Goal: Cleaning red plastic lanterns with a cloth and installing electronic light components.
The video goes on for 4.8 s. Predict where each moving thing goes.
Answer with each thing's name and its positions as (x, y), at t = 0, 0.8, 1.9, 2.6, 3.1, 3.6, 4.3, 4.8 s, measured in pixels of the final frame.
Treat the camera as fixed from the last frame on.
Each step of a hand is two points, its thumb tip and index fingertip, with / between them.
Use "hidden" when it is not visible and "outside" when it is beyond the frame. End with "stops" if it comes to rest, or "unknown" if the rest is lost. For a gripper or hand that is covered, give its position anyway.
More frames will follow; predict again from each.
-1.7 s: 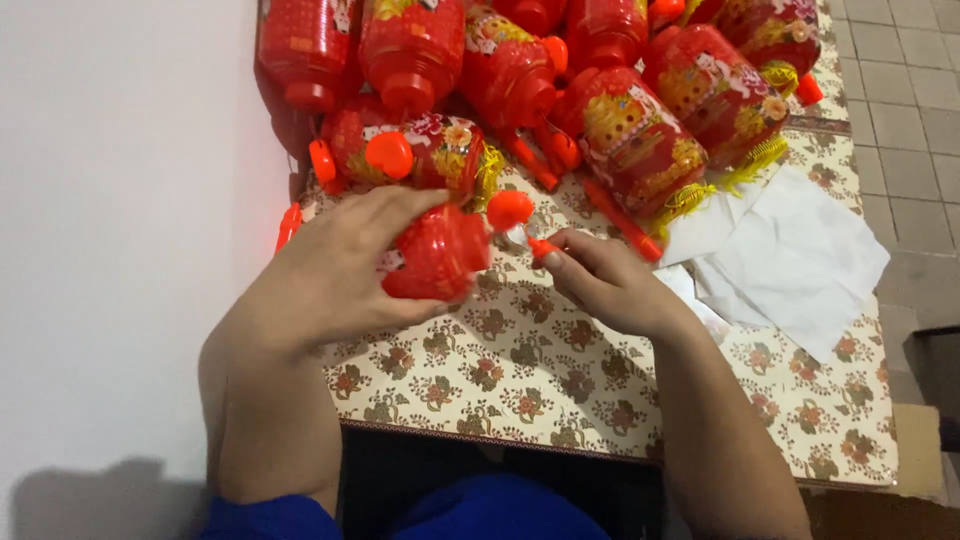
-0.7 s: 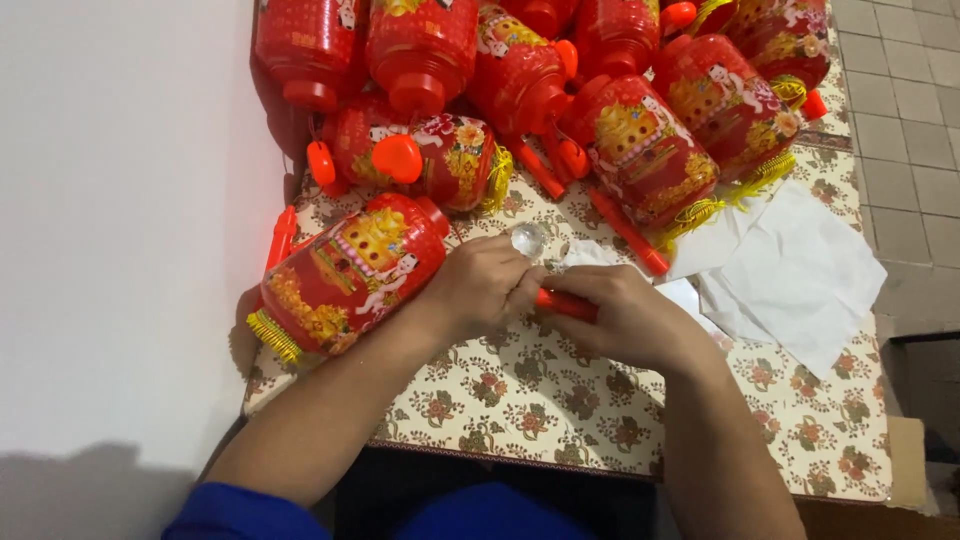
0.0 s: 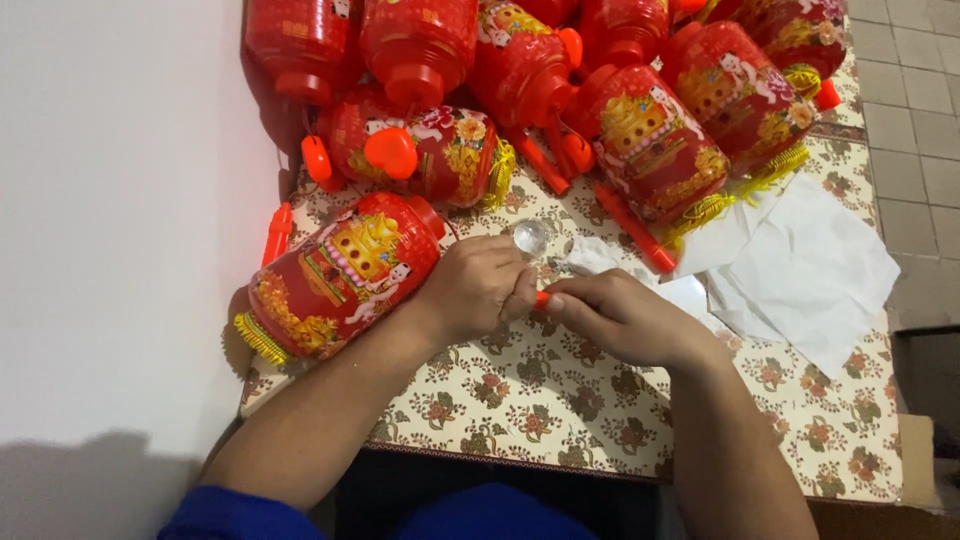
red plastic lantern with yellow fringe: (345, 274) (345, 274) (345, 274) (345, 274) (345, 274) (345, 274) (366, 271) (530, 299)
red plastic lantern handle stick: (550, 303) (557, 292) (557, 299) (548, 287) (555, 289) (553, 286) (588, 256) (613, 249)
red heart-shaped battery case: hidden hidden hidden hidden hidden hidden (489, 226) (582, 189)
left hand: (538, 272)/(511, 296) (516, 257)/(494, 291) (522, 257)/(499, 292) (519, 248)/(494, 284) (516, 248)/(497, 287) (542, 255)/(515, 273) (427, 277)/(359, 174) (495, 220)/(485, 189)
right hand: (550, 296)/(537, 311) (534, 303)/(530, 280) (539, 314)/(536, 277) (531, 298)/(531, 272) (537, 300)/(535, 275) (541, 290)/(532, 269) (566, 268)/(572, 243) (633, 235)/(591, 229)

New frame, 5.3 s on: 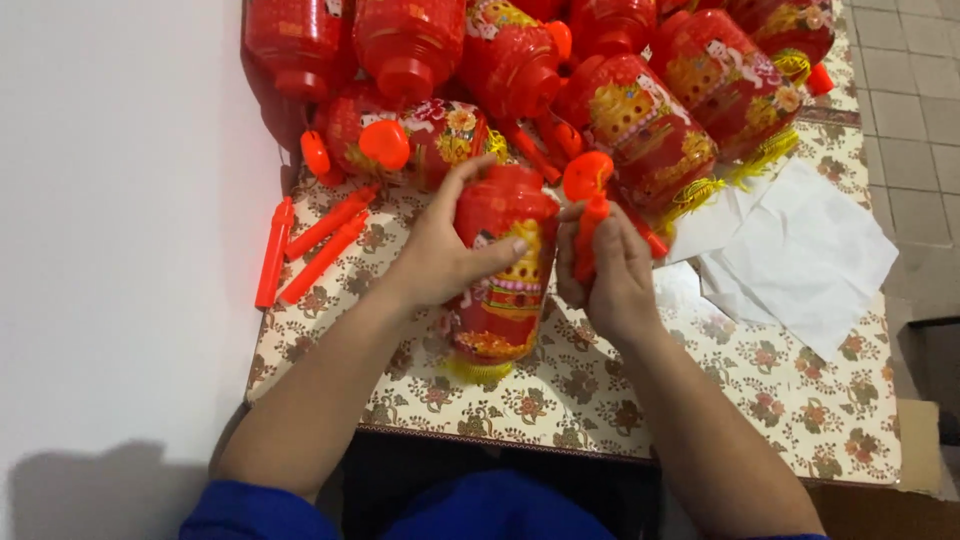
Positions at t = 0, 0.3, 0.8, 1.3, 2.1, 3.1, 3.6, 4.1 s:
red plastic lantern with yellow fringe: (502, 270) (505, 255) (500, 263) (393, 250) (345, 268) stops
red plastic lantern handle stick: (590, 240) (607, 239) (599, 247) (566, 252) (552, 295) (550, 284) (551, 286) (540, 279)
red heart-shaped battery case: (586, 175) (586, 169) (585, 176) (519, 226) hidden hidden hidden hidden
left hand: (536, 261)/(501, 168) (505, 263)/(493, 148) (501, 283)/(499, 149) (424, 298)/(449, 200) (542, 263)/(513, 284) (528, 240)/(510, 279) (524, 238)/(508, 277) (513, 232)/(502, 274)
right hand: (615, 216)/(566, 213) (630, 228)/(589, 213) (628, 231)/(575, 224) (562, 258)/(555, 275) (541, 302)/(542, 322) (527, 286)/(529, 283) (531, 297)/(534, 277) (524, 275)/(525, 285)

